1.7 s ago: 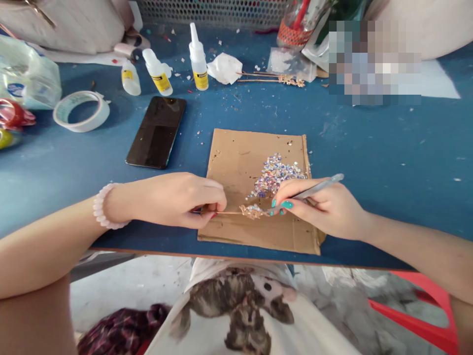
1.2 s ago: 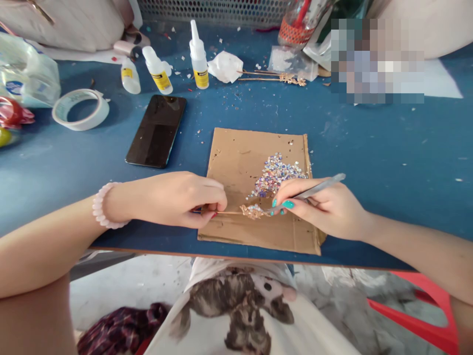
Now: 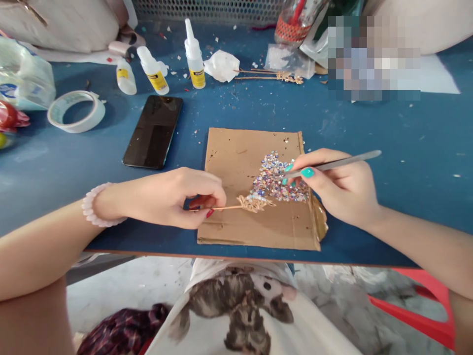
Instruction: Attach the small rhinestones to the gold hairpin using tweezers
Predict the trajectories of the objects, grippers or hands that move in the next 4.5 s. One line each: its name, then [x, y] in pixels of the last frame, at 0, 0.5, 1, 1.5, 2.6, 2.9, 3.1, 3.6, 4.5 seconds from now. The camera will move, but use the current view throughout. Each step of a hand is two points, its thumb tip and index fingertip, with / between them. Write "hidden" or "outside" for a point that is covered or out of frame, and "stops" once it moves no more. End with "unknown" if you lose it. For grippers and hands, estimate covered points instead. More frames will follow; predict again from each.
metal tweezers: [325, 167] [323, 164] [319, 167] [335, 170] [337, 194] [334, 195] [332, 196] [331, 194] [328, 226]
left hand: [206, 205]/[213, 215] [221, 208]/[231, 216] [224, 206]/[221, 220] [224, 204]/[238, 214] [224, 207]/[241, 214] [226, 208]/[239, 214] [227, 208]/[239, 214] [227, 212]/[237, 218] [227, 213]/[236, 212]
right hand: [297, 168]/[288, 175] [294, 166]/[287, 172] [290, 170]/[284, 177] [305, 176]/[299, 182] [310, 196]/[306, 199] [309, 195]/[304, 198] [308, 195]/[305, 198] [306, 194]/[302, 198] [301, 218]/[297, 223]

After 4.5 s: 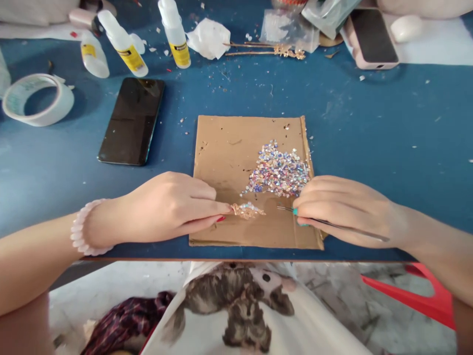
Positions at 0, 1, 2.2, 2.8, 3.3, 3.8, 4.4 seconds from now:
metal tweezers: [333, 225] [338, 208] [338, 217] [336, 218] [338, 216] [339, 216] [341, 219]
left hand: [219, 214]/[230, 210] [225, 216]/[231, 210] [226, 221]/[234, 213] [224, 221]/[224, 218] [227, 227]/[230, 212] [222, 217]/[228, 213] [219, 213]/[225, 216]
right hand: [301, 215]/[297, 222] [304, 205]/[298, 212] [301, 208]/[299, 213] [302, 211]/[299, 217] [301, 212]/[298, 214] [301, 211]/[298, 214] [302, 211]/[298, 218]

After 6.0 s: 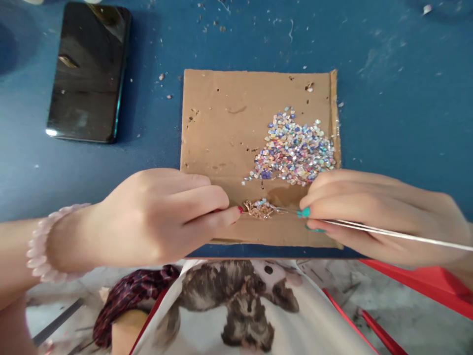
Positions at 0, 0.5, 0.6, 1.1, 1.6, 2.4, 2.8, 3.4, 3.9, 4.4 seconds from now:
metal tweezers: [377, 231] [375, 225] [372, 221] [361, 232] [360, 236] [357, 243] [355, 245] [352, 239] [353, 234] [350, 218]
left hand: [226, 217]/[230, 214] [232, 219]/[228, 218] [232, 222]/[227, 221] [233, 225]/[225, 229] [232, 221]/[228, 228] [228, 223]/[228, 226] [227, 221]/[229, 226] [229, 228]/[234, 227] [232, 230]/[234, 226] [231, 228]/[231, 229]
right hand: [313, 217]/[310, 227] [312, 214]/[306, 224] [317, 215]/[307, 222] [320, 214]/[309, 228] [322, 224]/[305, 227] [320, 228]/[302, 231] [312, 238]/[300, 235] [316, 226]/[306, 231] [328, 229]/[307, 231] [318, 216]/[305, 223]

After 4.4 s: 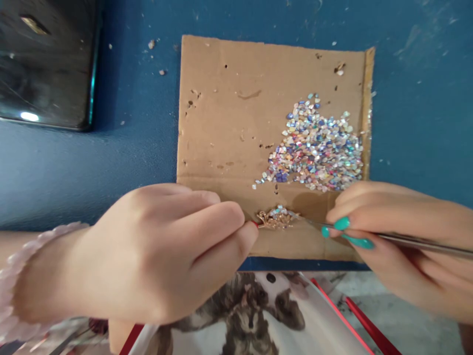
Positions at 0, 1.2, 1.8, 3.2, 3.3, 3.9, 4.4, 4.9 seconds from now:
metal tweezers: [390, 238] [386, 236] [385, 229] [386, 249] [385, 250] [386, 256] [382, 255] [399, 262]
right hand: [343, 229]/[330, 238] [337, 225]/[343, 239] [341, 223]/[326, 228] [339, 234]/[337, 245] [344, 232]/[345, 247] [337, 261]/[313, 261] [338, 231]/[327, 250] [338, 237]/[326, 254]

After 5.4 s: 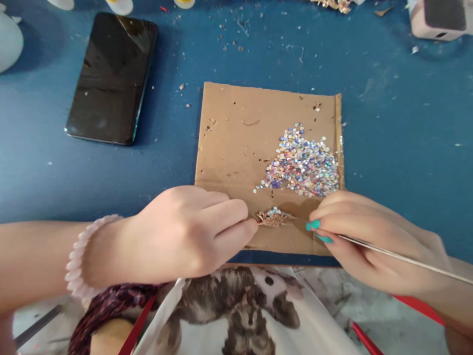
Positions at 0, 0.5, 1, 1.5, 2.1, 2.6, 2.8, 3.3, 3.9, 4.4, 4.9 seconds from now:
gold hairpin with rhinestones: [268, 218] [269, 217] [266, 214] [259, 203] [259, 208] stops
metal tweezers: [381, 249] [399, 241] [349, 24] outside outside outside outside outside outside outside outside
left hand: [249, 226]/[240, 231] [244, 223]/[242, 226] [244, 220]/[243, 217] [243, 217]/[236, 207] [223, 32]/outside [226, 49]/[229, 22] [211, 22]/[227, 12] [210, 23]/[222, 18] [212, 27]/[225, 18] [233, 31]/[228, 16] [226, 15]/[228, 18]
right hand: [319, 229]/[311, 244] [324, 222]/[318, 232] [304, 44]/[304, 49] outside outside outside outside outside outside outside outside

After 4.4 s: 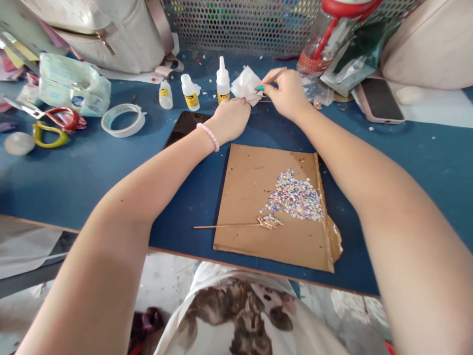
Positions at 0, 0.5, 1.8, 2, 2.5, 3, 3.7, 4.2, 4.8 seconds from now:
metal tweezers: [269, 82] [269, 81] [292, 82] [312, 94] [335, 172] [322, 204] [320, 204] [328, 193] [330, 192]
left hand: [251, 118]/[249, 110] [248, 113]/[249, 111] [262, 106]/[253, 109] [255, 114]/[252, 122] [249, 187]/[256, 187] [252, 232]/[246, 216] [254, 228]/[255, 218] [255, 233]/[252, 219] [254, 233]/[253, 219]
right hand: [255, 86]/[258, 92] [256, 88]/[258, 93] [276, 78]/[279, 91] [299, 97]/[292, 108] [315, 179]/[309, 176] [301, 207]/[301, 209] [296, 204]/[298, 208] [304, 191]/[303, 196] [307, 191]/[308, 196]

